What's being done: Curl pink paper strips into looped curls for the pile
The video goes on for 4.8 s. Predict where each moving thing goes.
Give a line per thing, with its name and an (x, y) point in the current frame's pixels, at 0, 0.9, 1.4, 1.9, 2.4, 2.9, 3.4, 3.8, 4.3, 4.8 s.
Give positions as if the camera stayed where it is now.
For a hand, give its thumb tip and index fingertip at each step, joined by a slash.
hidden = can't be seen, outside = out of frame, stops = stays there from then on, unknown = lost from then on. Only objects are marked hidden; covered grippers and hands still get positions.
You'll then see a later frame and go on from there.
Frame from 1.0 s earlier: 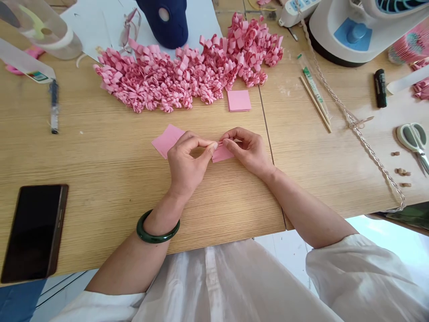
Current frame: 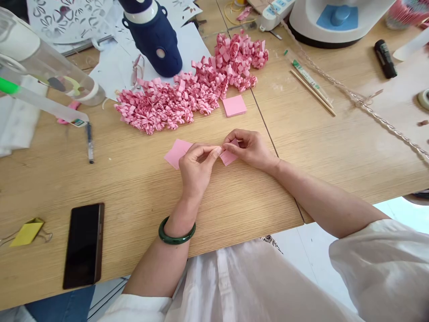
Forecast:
pink paper square with fringe cuts: (229, 153) (229, 159) (226, 159) (226, 158) (227, 155) (225, 158) (224, 159) (222, 158) stops

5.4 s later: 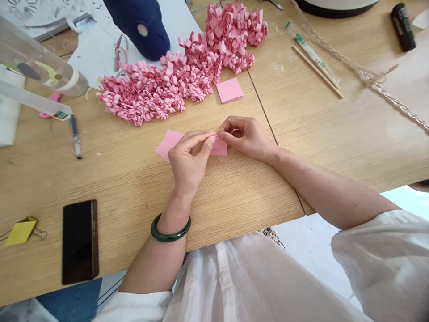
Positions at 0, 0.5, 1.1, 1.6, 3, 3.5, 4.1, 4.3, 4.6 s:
pink paper square with fringe cuts: (217, 145) (214, 149) (213, 150) (212, 152) (213, 145) (216, 146) stops
left hand: (215, 136)/(218, 134) (216, 136)/(212, 139) (216, 141)/(212, 141) (217, 141)/(211, 142) (203, 125)/(211, 132) (212, 135)/(215, 134) (213, 136)/(214, 138) (214, 137)/(213, 138) (216, 140)/(212, 140)

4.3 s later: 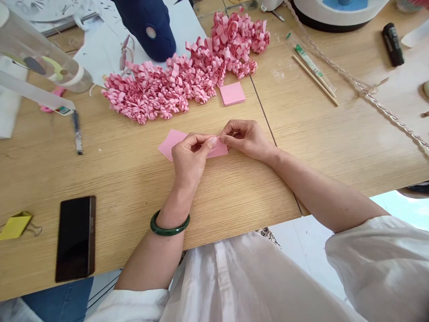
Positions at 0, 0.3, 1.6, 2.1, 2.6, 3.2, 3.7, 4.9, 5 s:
pink paper square with fringe cuts: (217, 147) (216, 149) (216, 146) (217, 148) (216, 151) (215, 155) (216, 146) (216, 147) (217, 141)
left hand: (216, 138)/(216, 139) (218, 140)/(214, 140) (218, 136)/(219, 134) (215, 140)/(217, 138) (217, 140)/(215, 141) (214, 141)/(212, 144) (211, 132)/(216, 135) (216, 133)/(215, 131) (212, 130)/(212, 130)
right hand: (217, 138)/(224, 141) (217, 140)/(223, 143) (216, 135)/(223, 138) (218, 137)/(222, 140) (219, 139)/(218, 142) (216, 145)/(216, 147) (214, 135)/(223, 140) (214, 134)/(223, 139) (217, 128)/(226, 135)

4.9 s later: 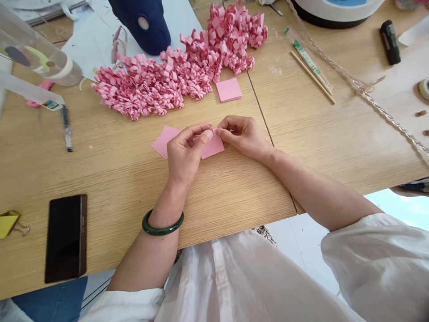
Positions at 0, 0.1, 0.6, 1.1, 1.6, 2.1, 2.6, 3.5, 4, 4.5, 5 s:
pink paper square with fringe cuts: (212, 144) (212, 138) (222, 140) (223, 140) (223, 139) (225, 140) (223, 142) (224, 142) (223, 143) stops
left hand: (211, 130)/(210, 128) (207, 127)/(207, 127) (214, 133)/(214, 132) (213, 134)/(215, 135) (213, 135)/(214, 135) (213, 137)/(215, 137) (207, 140)/(210, 141) (212, 131)/(214, 135) (214, 133)/(214, 136) stops

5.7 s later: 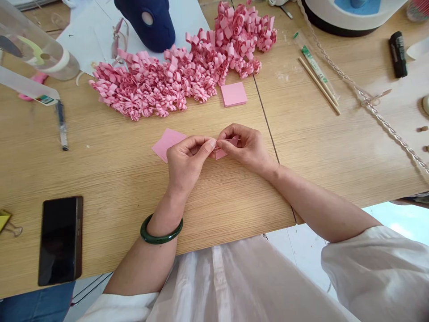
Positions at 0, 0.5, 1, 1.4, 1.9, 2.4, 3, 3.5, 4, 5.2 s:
left hand: (217, 139)/(216, 144) (217, 142)/(218, 142) (216, 143)/(217, 143) (216, 144)/(217, 148) (211, 143)/(213, 146) (209, 145)/(213, 146) (213, 147)/(221, 139) (215, 142)/(222, 138) (215, 143)/(219, 142) (210, 141)/(214, 142)
right hand: (210, 143)/(220, 144) (212, 140)/(221, 143) (210, 144)/(222, 144) (210, 146)/(222, 146) (210, 146)/(218, 146) (214, 144)/(216, 149) (217, 140)/(216, 142) (222, 137)/(224, 140) (221, 140)/(222, 145) (216, 142)/(217, 145)

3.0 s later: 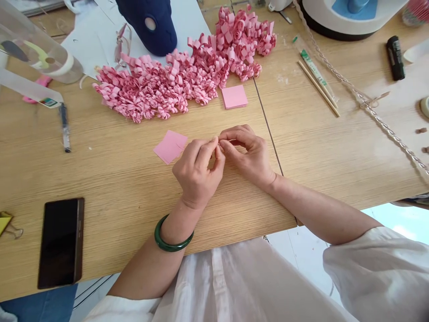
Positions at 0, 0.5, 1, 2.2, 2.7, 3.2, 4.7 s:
left hand: (215, 148)/(223, 140) (217, 144)/(223, 140) (216, 144)/(221, 143) (212, 142)/(216, 144) stops
right hand: (218, 142)/(217, 143) (224, 139)/(226, 141) (222, 141)/(223, 146) (218, 144)/(219, 146) stops

